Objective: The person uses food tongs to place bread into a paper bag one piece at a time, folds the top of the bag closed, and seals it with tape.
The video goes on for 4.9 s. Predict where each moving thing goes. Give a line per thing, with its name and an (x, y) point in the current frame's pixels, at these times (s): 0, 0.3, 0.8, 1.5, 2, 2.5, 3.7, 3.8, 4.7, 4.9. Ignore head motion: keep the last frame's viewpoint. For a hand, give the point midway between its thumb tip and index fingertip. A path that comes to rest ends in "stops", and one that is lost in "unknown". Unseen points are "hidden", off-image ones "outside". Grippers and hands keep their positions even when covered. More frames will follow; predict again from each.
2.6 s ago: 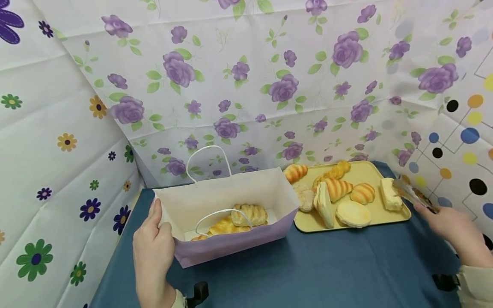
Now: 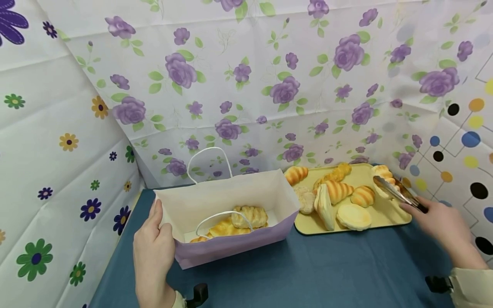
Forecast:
metal food tongs with black grips: (402, 194) (390, 193) (376, 187) (348, 168) (329, 170) (299, 182) (239, 204) (235, 205) (226, 211) (227, 209)
long spiral bread roll: (386, 181) (371, 179) (351, 175) (319, 159) (293, 162) (264, 181) (210, 213) (208, 215) (199, 228) (199, 228)
right hand: (403, 200) (390, 196) (374, 190) (353, 171) (331, 172) (298, 182) (239, 205) (236, 206) (228, 212) (230, 210)

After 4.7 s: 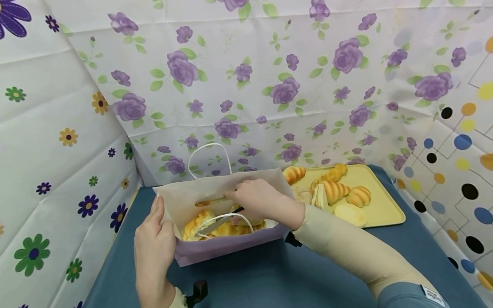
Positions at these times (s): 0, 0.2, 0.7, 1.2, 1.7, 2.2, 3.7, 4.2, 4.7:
metal food tongs with black grips: (226, 209) (227, 207) (232, 202) (251, 193) (309, 183) (360, 202) (374, 201) (379, 188) (325, 176)
small striped croissant bun: (358, 196) (358, 196) (358, 196) (358, 196) (358, 196) (358, 196) (358, 194) (354, 175) (283, 167)
right hand: (228, 210) (230, 208) (233, 201) (253, 196) (309, 187) (358, 205) (374, 206) (376, 195) (325, 180)

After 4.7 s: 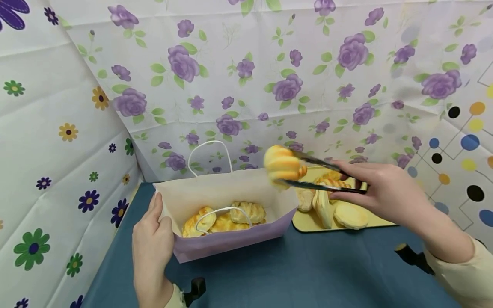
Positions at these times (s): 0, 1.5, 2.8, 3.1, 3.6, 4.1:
metal food tongs with black grips: (327, 175) (307, 177) (387, 227) (384, 226) (381, 227) (380, 224)
small striped croissant bun: (284, 166) (229, 221) stops
right hand: (327, 180) (305, 182) (384, 230) (383, 230) (378, 229) (378, 228)

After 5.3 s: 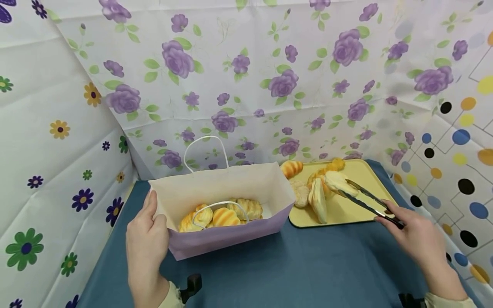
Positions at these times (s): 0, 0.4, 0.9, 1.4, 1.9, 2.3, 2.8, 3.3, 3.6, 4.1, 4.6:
metal food tongs with black grips: (371, 203) (360, 182) (300, 189) (302, 187) (314, 180) (328, 170) (358, 172) (358, 187) (357, 185) (354, 190) (356, 192)
round flat bun with pale base: (341, 184) (319, 166) (256, 192) (264, 210) stops
large striped croissant: (323, 183) (323, 183) (323, 183) (323, 183) (323, 183) (323, 183) (323, 183) (323, 183) (323, 183) (332, 184) (335, 186)
right hand: (373, 210) (364, 186) (304, 188) (301, 187) (315, 182) (330, 173) (356, 174) (353, 187) (350, 185) (350, 191) (353, 192)

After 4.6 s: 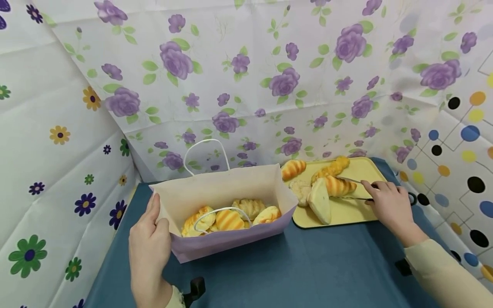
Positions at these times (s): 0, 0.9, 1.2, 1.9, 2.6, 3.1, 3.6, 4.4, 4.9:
metal food tongs with black grips: (360, 191) (386, 197) (387, 197) (378, 194) (378, 191) (372, 185) (358, 178) (304, 181) (258, 195)
large striped croissant: (339, 187) (356, 187) (356, 185) (348, 176) (349, 171) (340, 168) (324, 165) (255, 173) (224, 203)
right hand: (358, 192) (381, 198) (381, 197) (373, 196) (373, 192) (368, 189) (356, 182) (303, 183) (257, 199)

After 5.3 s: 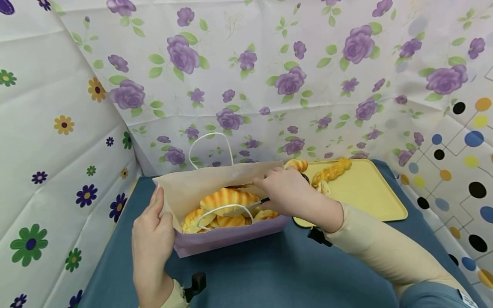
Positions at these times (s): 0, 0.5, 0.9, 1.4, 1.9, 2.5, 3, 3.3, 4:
metal food tongs with black grips: (256, 194) (255, 195) (259, 184) (280, 169) (337, 181) (348, 214) (343, 218) (343, 220) (349, 221)
triangular flat bread: (331, 203) (331, 203) (331, 203) (331, 203) (331, 203) (331, 203) (331, 203) (334, 202) (342, 200)
right hand: (257, 199) (259, 200) (258, 187) (282, 172) (334, 185) (346, 220) (340, 224) (341, 223) (343, 234)

